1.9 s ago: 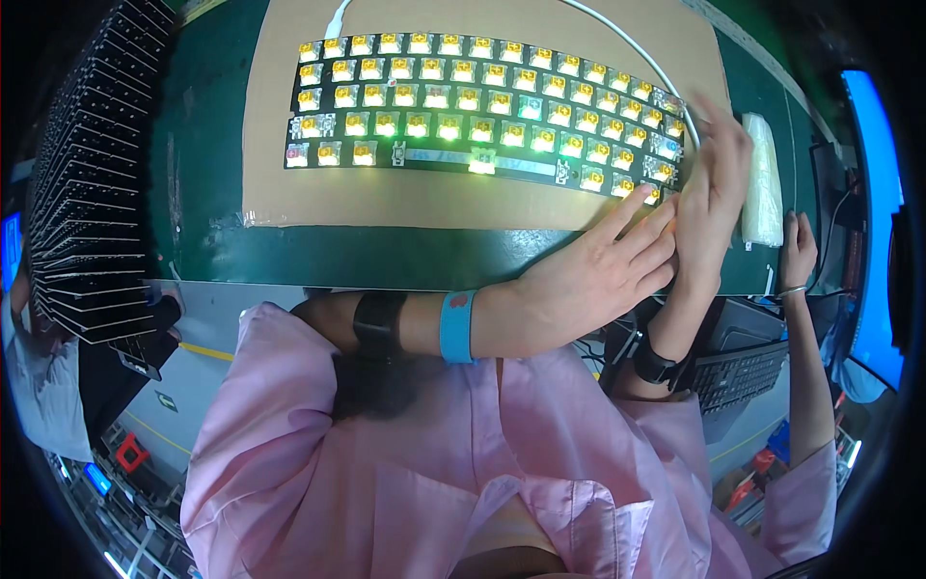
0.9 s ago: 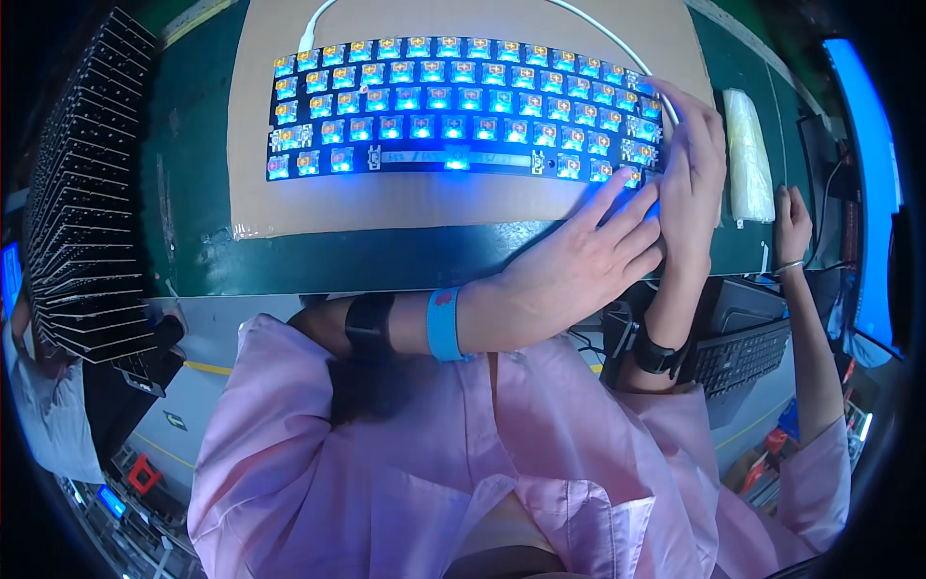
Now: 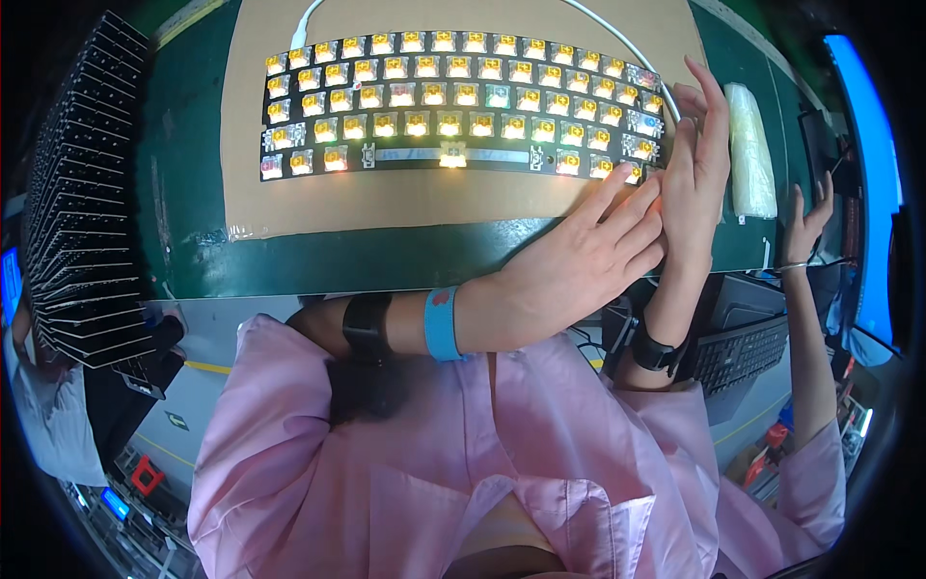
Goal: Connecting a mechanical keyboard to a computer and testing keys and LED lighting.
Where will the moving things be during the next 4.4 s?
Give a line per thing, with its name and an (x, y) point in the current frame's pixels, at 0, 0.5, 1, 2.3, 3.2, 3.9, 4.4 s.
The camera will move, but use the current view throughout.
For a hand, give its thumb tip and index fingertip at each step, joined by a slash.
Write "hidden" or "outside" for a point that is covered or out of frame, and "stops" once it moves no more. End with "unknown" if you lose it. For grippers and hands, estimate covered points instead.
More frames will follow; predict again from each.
right hand: (691, 122)/(684, 68) (684, 127)/(680, 69) (689, 123)/(686, 66) (698, 135)/(672, 90) unknown

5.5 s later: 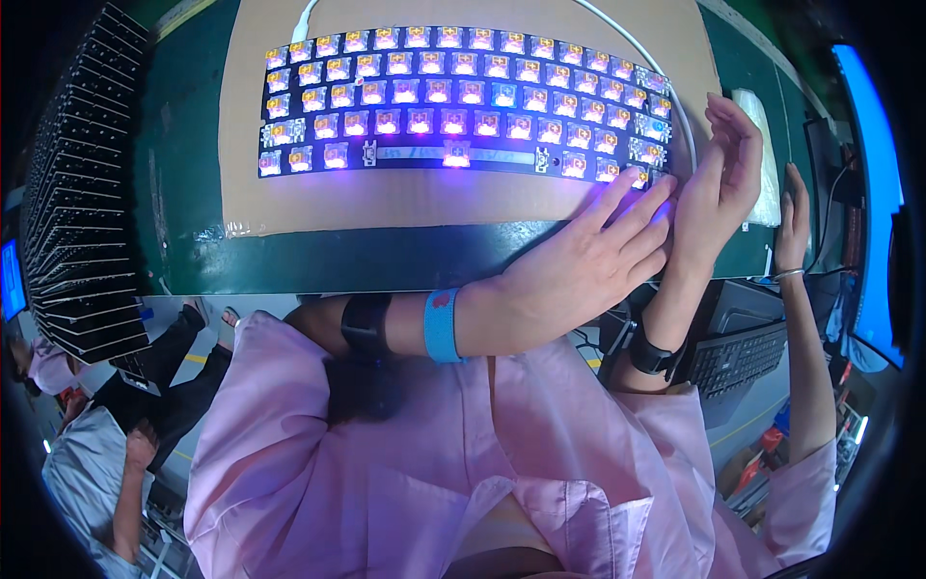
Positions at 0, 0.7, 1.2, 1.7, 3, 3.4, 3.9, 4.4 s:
right hand: (719, 136)/(713, 101) (707, 145)/(680, 117) (703, 147)/(676, 124) (697, 140)/(674, 133) (722, 183)/(718, 150) (721, 254)/(707, 231) (693, 261)/(657, 185) (608, 243)/(624, 175)

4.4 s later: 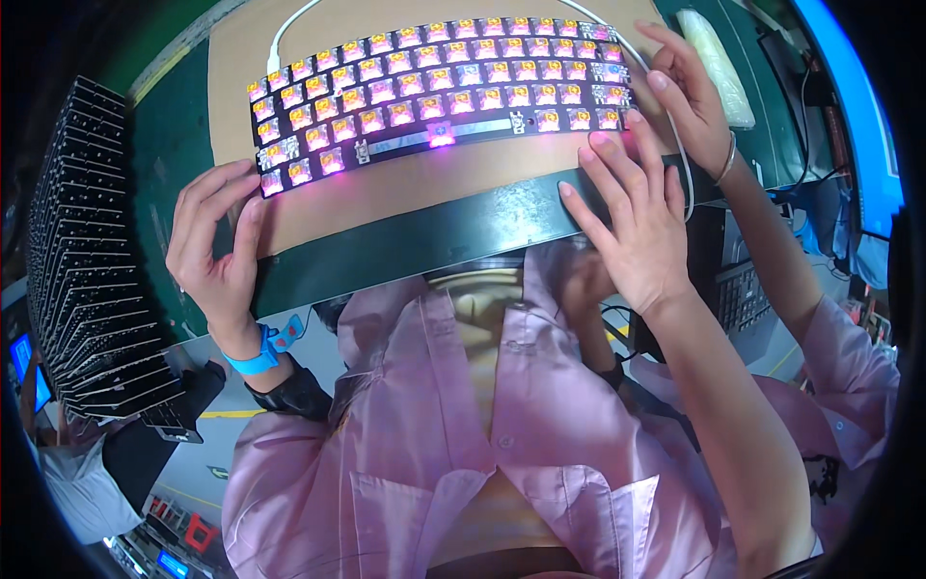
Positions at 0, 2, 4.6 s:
right hand: (601, 188)/(599, 124) (691, 170)/(636, 119) (653, 149)/(586, 122)

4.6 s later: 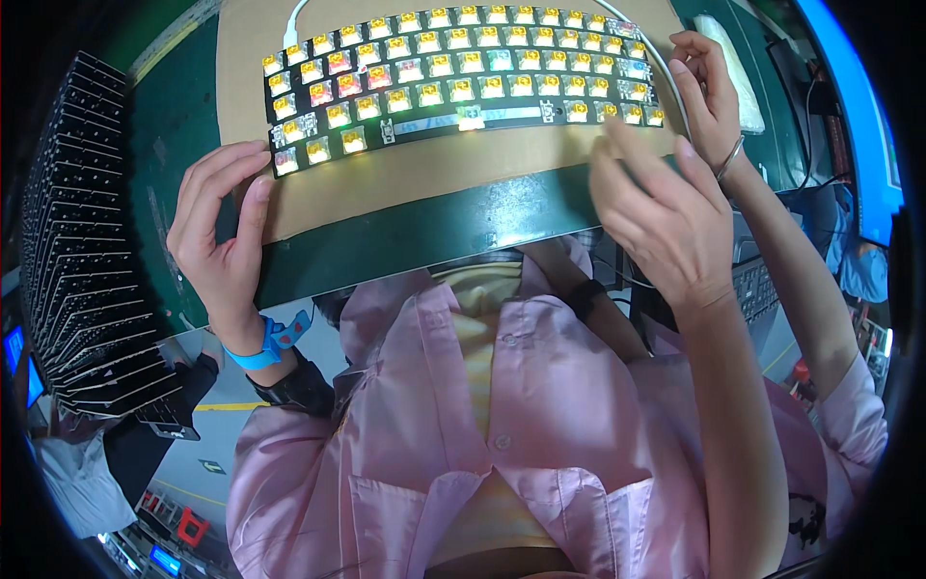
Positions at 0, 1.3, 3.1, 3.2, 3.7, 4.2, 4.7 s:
backlit mechanical keyboard with yellow switches: (462, 64) (664, 119) (722, 152) (722, 153) (724, 187) (699, 190) (550, 75)
left hand: (265, 176)/(260, 157) (263, 169)/(249, 148) (251, 158)/(250, 146) (251, 158)/(250, 145) (251, 160)/(248, 147) (248, 160)/(248, 146) (243, 158)/(242, 147)
right hand: (673, 148)/(609, 118) (626, 91)/(625, 40) (686, 142)/(716, 106) (687, 144)/(718, 102) (703, 162)/(745, 141) (668, 168)/(698, 130) (550, 137)/(459, 129)

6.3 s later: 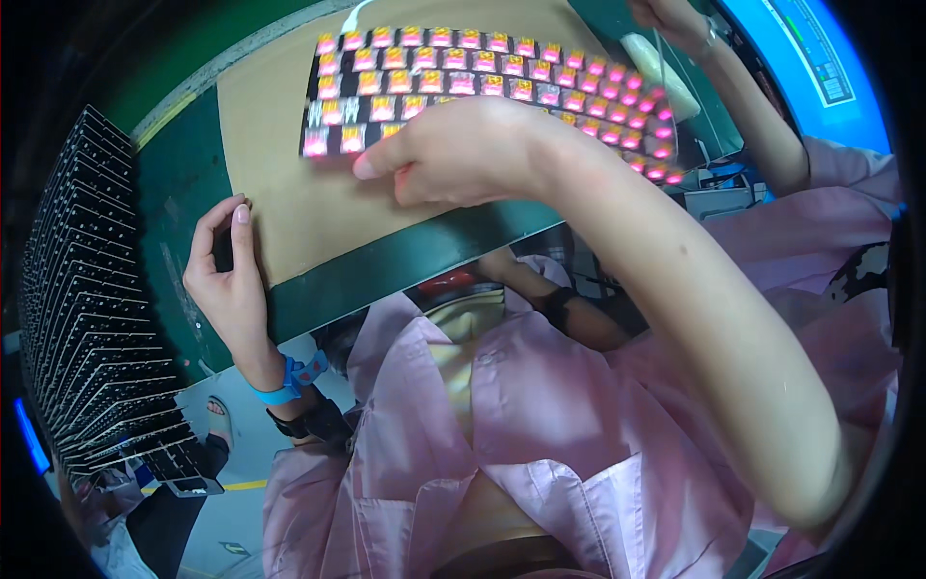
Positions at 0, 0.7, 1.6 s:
backlit mechanical keyboard with yellow switches: (492, 93) (468, 91) (468, 94)
right hand: (439, 140)/(401, 132) (454, 128)/(423, 129) (621, 195)/(613, 178)

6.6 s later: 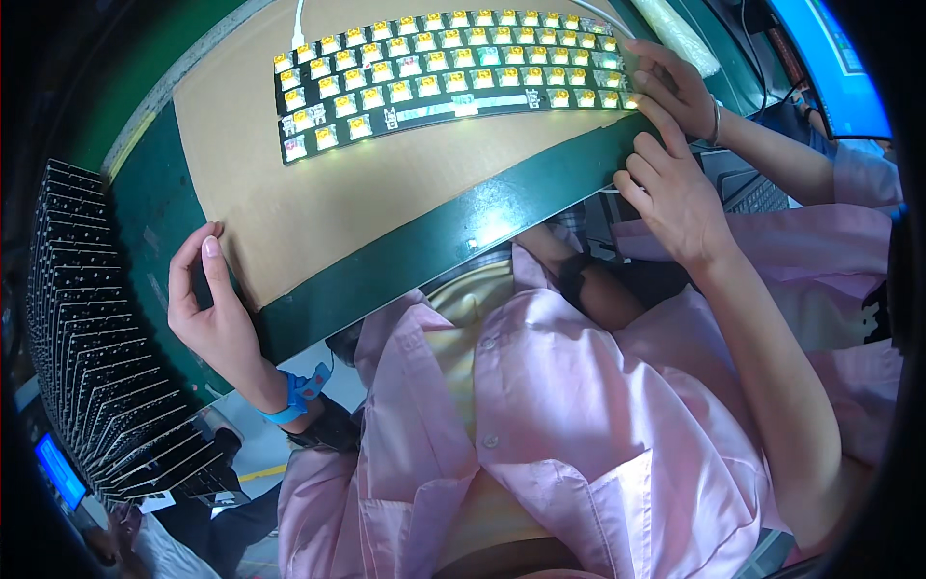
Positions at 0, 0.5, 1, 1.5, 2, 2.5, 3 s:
backlit mechanical keyboard with yellow switches: (451, 61) (451, 61) (451, 61) (455, 60) (455, 60) (456, 77) (446, 84)
right hand: (638, 184)/(627, 173) (635, 185)/(618, 167) (513, 179)/(464, 150) (352, 163)/(326, 110) (326, 201)/(289, 151) (382, 241)/(335, 210) (505, 182)/(479, 128)

